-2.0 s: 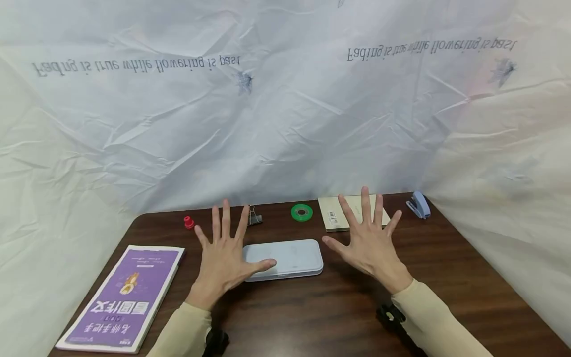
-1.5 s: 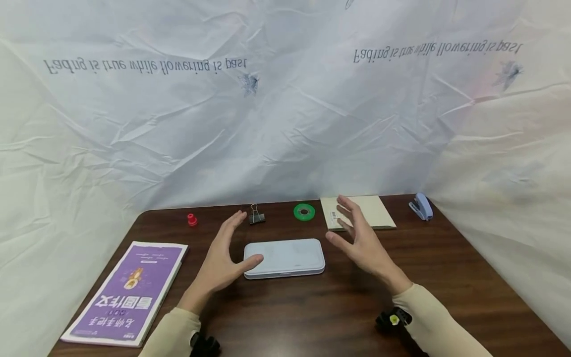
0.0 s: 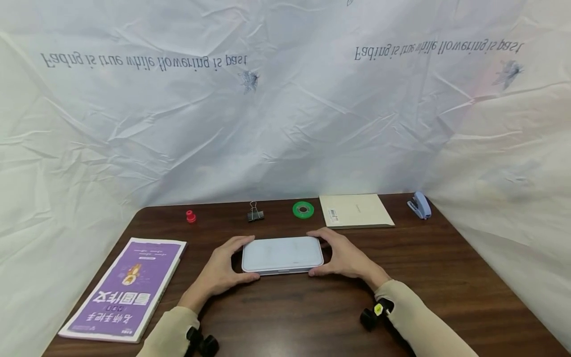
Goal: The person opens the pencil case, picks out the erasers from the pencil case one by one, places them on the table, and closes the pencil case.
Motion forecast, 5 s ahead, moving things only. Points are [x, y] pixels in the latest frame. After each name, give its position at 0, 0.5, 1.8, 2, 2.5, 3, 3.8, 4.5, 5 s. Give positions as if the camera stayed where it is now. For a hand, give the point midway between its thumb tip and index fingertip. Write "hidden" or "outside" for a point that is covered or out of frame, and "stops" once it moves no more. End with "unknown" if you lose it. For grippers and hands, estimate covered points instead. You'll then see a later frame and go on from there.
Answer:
pale blue pencil case: [282, 255] [282, 253] [282, 242] stops
blue eraser: hidden hidden [310, 263] [310, 263] [310, 263] [310, 263] [308, 261] [329, 241] [378, 224]
right hand: [309, 255] [310, 250] [317, 232] [317, 232] [324, 226] [320, 244] [310, 267] [334, 244] [381, 227]

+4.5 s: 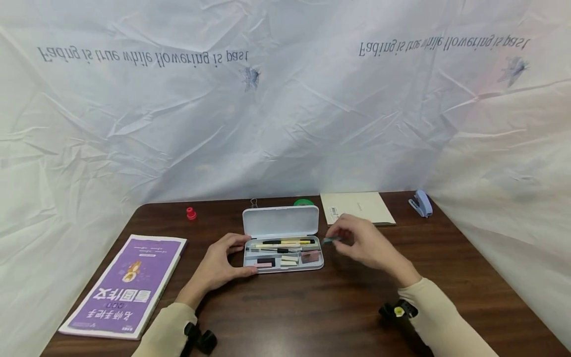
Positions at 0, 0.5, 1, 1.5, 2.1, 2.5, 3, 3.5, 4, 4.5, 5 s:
blue eraser: [330, 240] [379, 223] [384, 232] [384, 239] stops
pink eraser: [310, 257] [310, 257] [310, 257] [310, 257] [310, 257] [310, 257] [310, 257] [307, 258] [308, 257] [337, 235] [385, 235]
right hand: [334, 244] [383, 227] [389, 236] [390, 245] [373, 228] [338, 233] [311, 253] [308, 261] [310, 261] [343, 238] [392, 238]

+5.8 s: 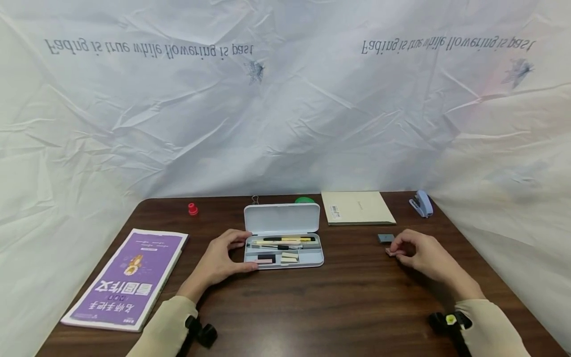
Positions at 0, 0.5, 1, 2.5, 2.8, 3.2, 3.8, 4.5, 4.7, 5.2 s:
gray eraser: [314, 244] [314, 244] [314, 244] [309, 243] [314, 238] [343, 223] [355, 230] [358, 239] stops
right hand: [398, 256] [392, 244] [357, 226] [309, 248] [316, 240] [347, 224] [359, 232] [356, 236] [349, 226] [318, 230]

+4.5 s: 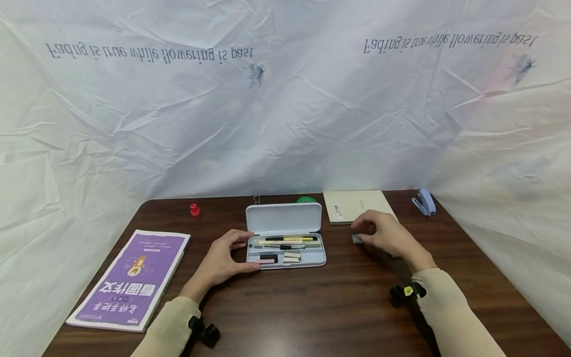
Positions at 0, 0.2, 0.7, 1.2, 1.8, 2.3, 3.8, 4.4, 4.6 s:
pale green eraser: [313, 244] [313, 244] [313, 244] [309, 244] [310, 241] [326, 223] [365, 256] stops
right hand: [358, 235] [351, 226] [320, 229] [311, 244] [311, 243] [327, 225] [369, 259] [344, 235] [328, 232]

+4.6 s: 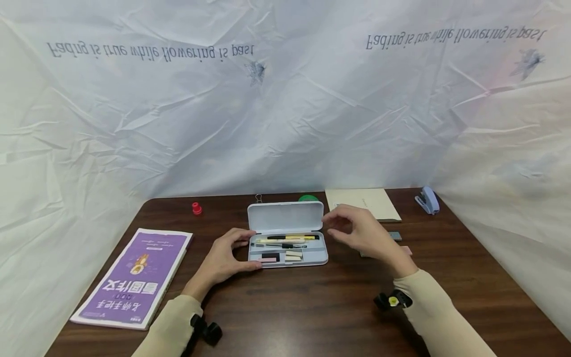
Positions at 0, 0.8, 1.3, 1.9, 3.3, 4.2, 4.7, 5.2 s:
white eraser: [294, 253] [294, 253] [291, 254] [291, 254] [301, 249] [386, 235] [411, 263] [412, 274]
right hand: [328, 230] [297, 250] [296, 258] [295, 257] [304, 253] [388, 242] [415, 267] [413, 280]

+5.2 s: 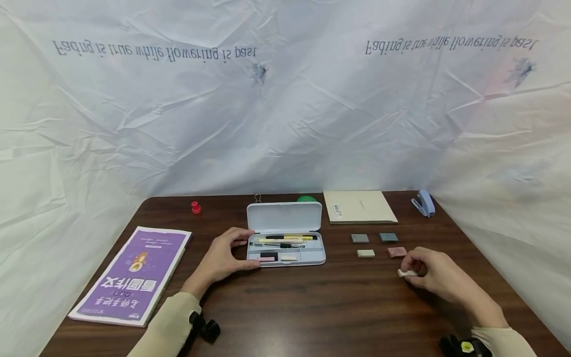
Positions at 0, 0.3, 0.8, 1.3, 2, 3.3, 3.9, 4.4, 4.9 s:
white eraser: [289, 258] [289, 258] [289, 258] [289, 258] [289, 258] [290, 246] [353, 229] [411, 253] [416, 288]
right hand: [408, 279] [402, 263] [363, 228] [316, 222] [289, 250] [291, 249] [356, 232] [415, 259] [422, 293]

